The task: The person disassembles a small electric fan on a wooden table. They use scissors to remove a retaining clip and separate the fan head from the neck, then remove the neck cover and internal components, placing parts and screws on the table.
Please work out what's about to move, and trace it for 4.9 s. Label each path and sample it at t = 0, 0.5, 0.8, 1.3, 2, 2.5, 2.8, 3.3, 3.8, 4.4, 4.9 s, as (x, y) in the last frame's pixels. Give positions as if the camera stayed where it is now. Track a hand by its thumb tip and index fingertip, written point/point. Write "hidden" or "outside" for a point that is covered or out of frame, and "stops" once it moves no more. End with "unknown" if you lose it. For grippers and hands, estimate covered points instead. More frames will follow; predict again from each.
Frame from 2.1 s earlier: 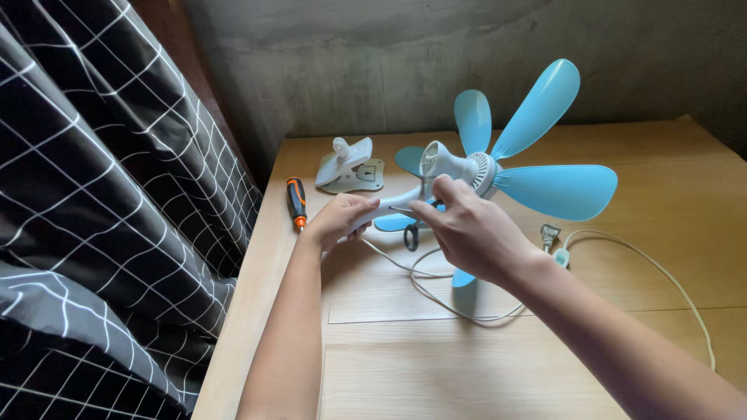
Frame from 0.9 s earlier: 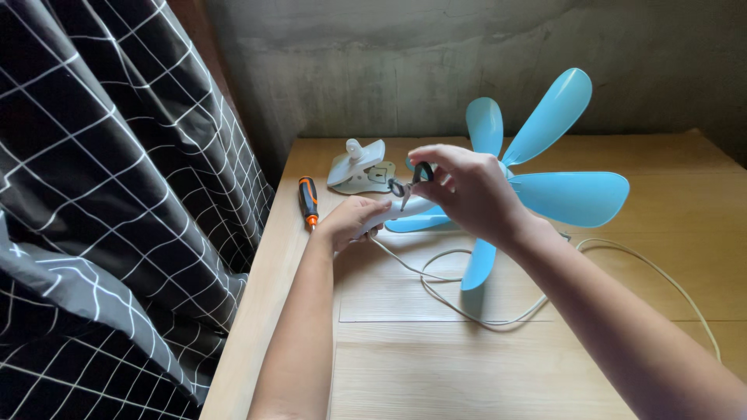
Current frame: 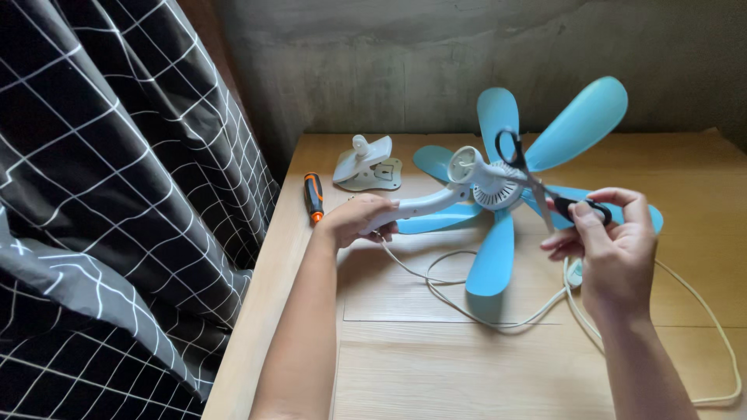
small fan with blue blades, white neck and cord: (496, 183) (548, 166) (556, 167) (535, 167) (494, 176) (492, 179) (492, 182) (491, 182) (492, 183) (581, 98) (557, 64)
black-handled scissors: (538, 188) (591, 187) (540, 179) (533, 184) (490, 227) (478, 214) (471, 209) (470, 210) (445, 287) (452, 294) (452, 294)
left hand: (395, 203)/(396, 218) (456, 203)/(449, 161) (460, 203)/(439, 175) (444, 196)/(441, 174) (412, 190)/(414, 199) (408, 187)/(408, 203) (405, 185)/(401, 203) (406, 186)/(403, 204) (411, 190)/(416, 189) (483, 184)/(489, 134) (466, 155)/(455, 127)
right hand: (580, 207)/(589, 198) (624, 234)/(641, 231) (565, 202)/(583, 196) (573, 206)/(592, 198) (516, 232)/(517, 228) (508, 224)/(515, 221) (492, 224)/(500, 221) (489, 225)/(495, 221) (462, 260)/(461, 257) (502, 172)/(471, 157) (491, 189)/(462, 179)

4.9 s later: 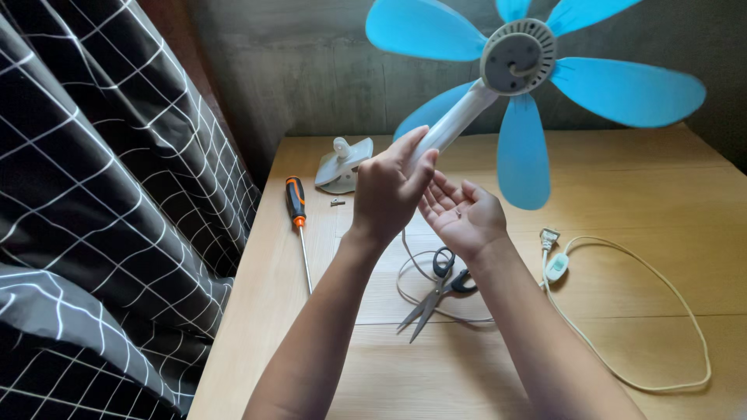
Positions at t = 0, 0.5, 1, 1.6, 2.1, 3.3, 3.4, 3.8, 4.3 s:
small fan with blue blades, white neck and cord: (519, 56) (501, 104) (495, 135) (501, 160) (509, 165) stops
tiny screw: (460, 213) (457, 221) (453, 230) (448, 232) (423, 248) (398, 242) (396, 242) (391, 245) (387, 246)
left hand: (434, 151)/(424, 122) (404, 165)/(418, 174) (414, 182)/(422, 179) (431, 164)/(433, 156) (380, 180)/(373, 164) (396, 250)/(394, 248) (386, 245)/(385, 244) (386, 248)/(385, 247) (381, 248)/(384, 250)
right hand: (465, 183)/(435, 174) (483, 197)/(465, 200) (486, 198)/(430, 194) (485, 197)/(438, 192) (469, 208)/(414, 205) (414, 230)/(393, 225) (403, 242)/(393, 232) (392, 252)/(388, 244) (385, 254)/(387, 246)

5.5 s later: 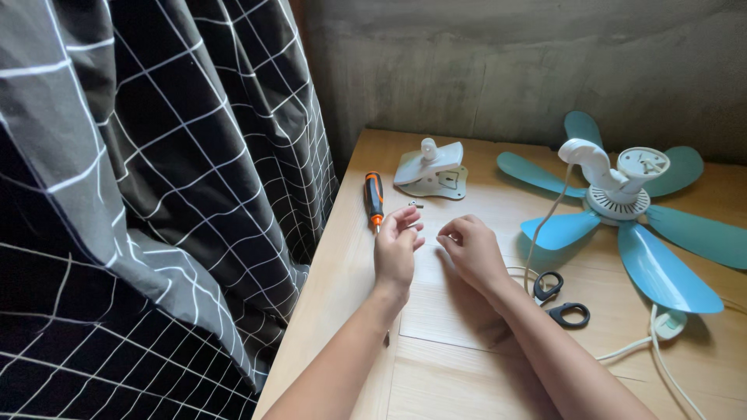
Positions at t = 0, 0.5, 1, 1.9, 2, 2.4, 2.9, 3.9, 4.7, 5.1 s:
small fan with blue blades, white neck and cord: (619, 197) (619, 197) (619, 197) (619, 197) (619, 197) (619, 197) (623, 194) (649, 146) (634, 144) (623, 142)
black-handled scissors: (537, 309) (537, 309) (537, 309) (537, 309) (537, 309) (551, 324) (568, 319) (577, 282) (626, 262) outside
left hand: (413, 229)/(414, 210) (403, 227)/(399, 209) (399, 228)/(398, 213) (437, 240)/(427, 209) (458, 237)/(446, 196) (645, 171)/(683, 132) (556, 202)/(549, 188) (568, 221)/(530, 214) (562, 217)/(521, 217) (551, 208)/(512, 202)
right hand: (441, 236)/(442, 234) (423, 218)/(426, 216) (430, 218)/(429, 206) (557, 272)/(550, 269) (562, 271)/(558, 267) (533, 311)/(535, 284) (569, 309)/(551, 287) (598, 274)/(612, 224) (652, 254)/(640, 243) (732, 310)/(699, 321)

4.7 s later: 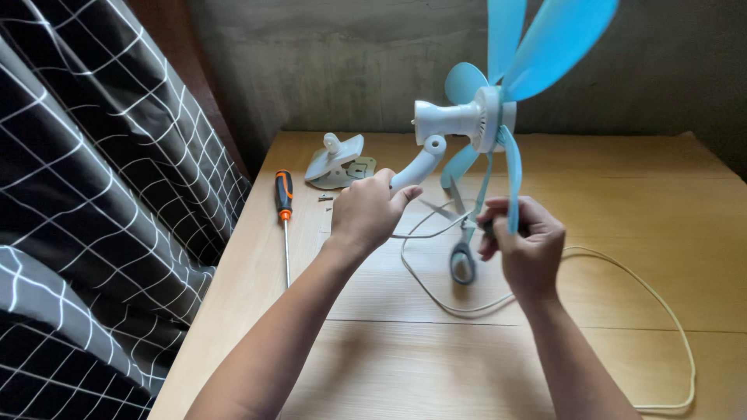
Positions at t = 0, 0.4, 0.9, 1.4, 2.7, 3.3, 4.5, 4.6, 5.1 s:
small fan with blue blades, white neck and cord: (487, 119) (479, 118) (480, 195) (468, 213) stops
black-handled scissors: (465, 222) (535, 319) (500, 239) (489, 213) (462, 214) (462, 213) (460, 211) (461, 212) (476, 212)
left hand: (421, 189)/(394, 193) (413, 182)/(384, 180) (416, 192)/(414, 169) (393, 213)/(393, 193) (395, 219)/(394, 197) stops
right hand: (497, 214)/(489, 206) (535, 251)/(515, 265) (555, 243)/(539, 229) (515, 201)/(502, 201) (474, 203)/(469, 201) (450, 217)/(451, 203) (463, 226)/(474, 218) (470, 220)/(483, 213) (497, 207)/(510, 197)

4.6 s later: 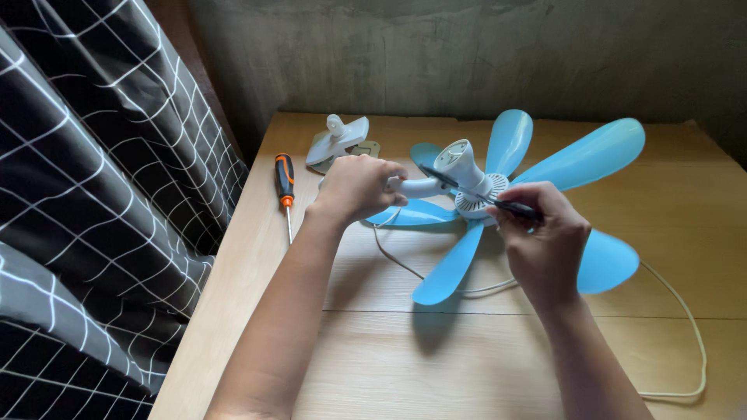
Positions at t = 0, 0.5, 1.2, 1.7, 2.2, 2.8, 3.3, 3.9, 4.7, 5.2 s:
black-handled scissors: (481, 196) (496, 196) (487, 190) (481, 203) (488, 201) (492, 189) (490, 190) (479, 184) (488, 194) (486, 192)
left hand: (405, 204)/(403, 180) (404, 204)/(402, 181) (404, 204)/(403, 181) (404, 204)/(401, 180) (405, 204)/(404, 179) (409, 206)/(408, 180) (412, 206)/(408, 183) (413, 205)/(404, 186) (415, 208)/(401, 195) (415, 208)/(402, 195)
right hand: (490, 204)/(505, 198) (519, 191)/(533, 180) (502, 208)/(500, 199) (526, 213)/(503, 172) (524, 197)/(536, 175) (529, 191)/(545, 174) (497, 202)/(508, 208) (524, 188)/(517, 188) (530, 203)/(520, 196) (516, 207)/(514, 183)

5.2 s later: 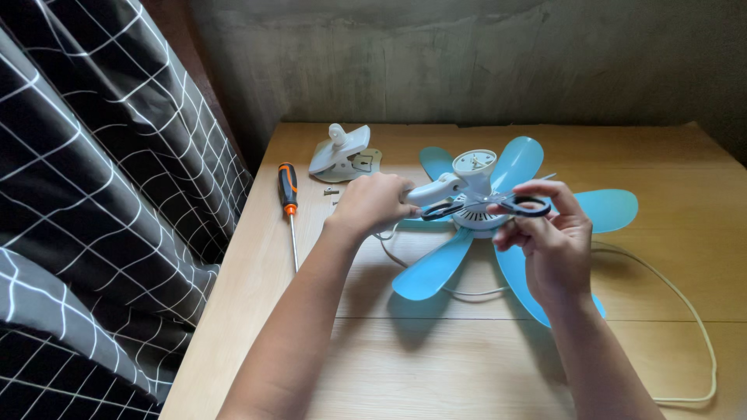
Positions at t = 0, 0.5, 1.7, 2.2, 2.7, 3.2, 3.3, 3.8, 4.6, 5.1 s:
small fan with blue blades, white neck and cord: (480, 210) (480, 207) (472, 196) stops
black-handled scissors: (490, 199) (501, 193) (485, 185) (496, 193) (496, 189) (498, 200) (498, 201) (494, 189) (501, 195) (494, 207)
left hand: (420, 215)/(407, 203) (419, 215)/(408, 201) (424, 212)/(428, 172) stops
right hand: (521, 215)/(518, 190) (565, 190)/(533, 167) (512, 201)/(527, 183) (540, 184)/(540, 183) (555, 198)/(548, 190) (542, 216)/(544, 173) (535, 209)/(535, 177) (522, 201)/(542, 177) (543, 192)/(557, 173) (540, 214)/(537, 170)

